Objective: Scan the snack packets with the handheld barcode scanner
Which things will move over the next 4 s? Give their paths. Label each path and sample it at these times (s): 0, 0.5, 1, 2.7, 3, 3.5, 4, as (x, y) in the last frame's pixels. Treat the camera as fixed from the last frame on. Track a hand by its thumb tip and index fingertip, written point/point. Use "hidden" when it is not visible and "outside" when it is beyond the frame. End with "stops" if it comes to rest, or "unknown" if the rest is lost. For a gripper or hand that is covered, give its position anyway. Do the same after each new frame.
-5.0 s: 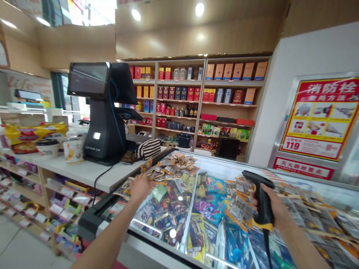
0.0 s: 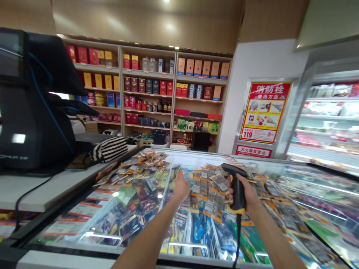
black and yellow barcode scanner: (237, 189) (212, 188) (207, 189) (238, 190) (238, 185) (227, 184) (200, 188)
clear snack packet with orange edges: hidden hidden (128, 171) hidden (204, 179) hidden hidden
left hand: (186, 182)/(182, 172) (133, 175)/(130, 169) (131, 174)/(132, 174) unknown
right hand: (236, 176)/(231, 180) (210, 176)/(206, 181) (205, 176)/(200, 183) (236, 177)/(232, 181) (236, 174)/(231, 179) (224, 174)/(222, 178) (198, 175)/(195, 181)

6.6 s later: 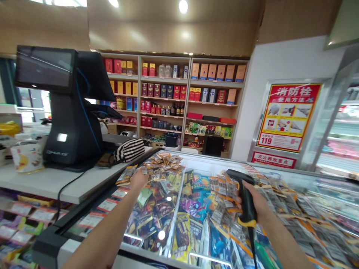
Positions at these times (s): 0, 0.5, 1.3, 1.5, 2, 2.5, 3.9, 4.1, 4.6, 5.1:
black and yellow barcode scanner: (246, 198) (234, 203) (231, 203) (232, 202) (248, 195) (291, 205) (225, 199) (215, 199) (204, 202) (248, 194)
clear snack packet with orange edges: (144, 173) (154, 172) (188, 177) (190, 178) (196, 177) (225, 186) hidden hidden hidden hidden
clear snack packet with orange edges: (126, 176) (126, 176) (126, 176) (126, 176) (126, 176) (126, 176) (128, 175) (140, 171) (166, 174) (191, 176)
left hand: (148, 175)/(144, 171) (154, 174)/(154, 174) (187, 188)/(187, 181) (188, 189)/(189, 181) (195, 188)/(195, 181) (229, 194)/(230, 190) (135, 176)/(127, 177) (138, 171)/(137, 173) (167, 179)/(168, 175) (190, 183)/(191, 178)
right hand: (241, 184)/(238, 193) (230, 187)/(225, 195) (228, 184)/(219, 191) (230, 183)/(220, 190) (247, 178)/(240, 184) (288, 190)/(282, 195) (222, 184)/(219, 191) (213, 183)/(208, 192) (203, 181)/(196, 188) (245, 179)/(240, 185)

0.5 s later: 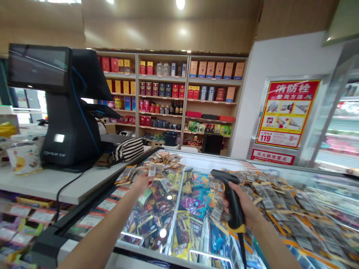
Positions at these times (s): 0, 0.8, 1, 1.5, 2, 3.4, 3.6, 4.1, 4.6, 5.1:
black and yellow barcode scanner: (233, 200) (230, 200) (231, 199) (247, 192) (289, 200) (224, 196) (214, 196) (204, 199) (246, 190) (300, 206)
clear snack packet with orange edges: (153, 171) (188, 175) (190, 176) (195, 175) (224, 183) hidden hidden hidden hidden hidden
clear snack packet with orange edges: (126, 176) (126, 176) (126, 176) (126, 176) (126, 176) (127, 174) (139, 170) (166, 172) (190, 175) (232, 177)
left hand: (153, 173)/(154, 172) (186, 186)/(186, 179) (187, 187)/(188, 179) (194, 186)/(194, 179) (229, 191)/(230, 187) (134, 175)/(126, 176) (137, 171)/(136, 172) (166, 177)/(168, 174) (189, 181)/(190, 176) (234, 178)/(229, 174)
right hand: (229, 184)/(224, 192) (227, 181)/(218, 188) (229, 180)/(219, 187) (245, 175)/(239, 181) (286, 186)/(281, 191) (221, 181)/(218, 188) (212, 180)/(207, 190) (202, 178)/(195, 186) (244, 176)/(239, 182) (296, 190)/(289, 195)

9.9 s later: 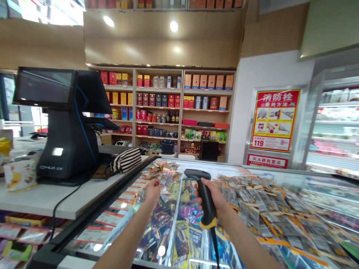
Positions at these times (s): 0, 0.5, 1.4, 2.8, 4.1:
black and yellow barcode scanner: (205, 198) (221, 195) (265, 195) (212, 206) (264, 195)
clear snack packet with orange edges: (167, 179) (176, 180) hidden hidden hidden
left hand: (163, 185)/(162, 183) (173, 184)/(173, 182) (179, 182)/(177, 176) (170, 180)/(170, 177) (188, 181)/(187, 178)
right hand: (203, 179)/(196, 187) (218, 178)/(211, 184) (260, 181)/(256, 185) (208, 188)/(203, 199) (259, 183)/(254, 188)

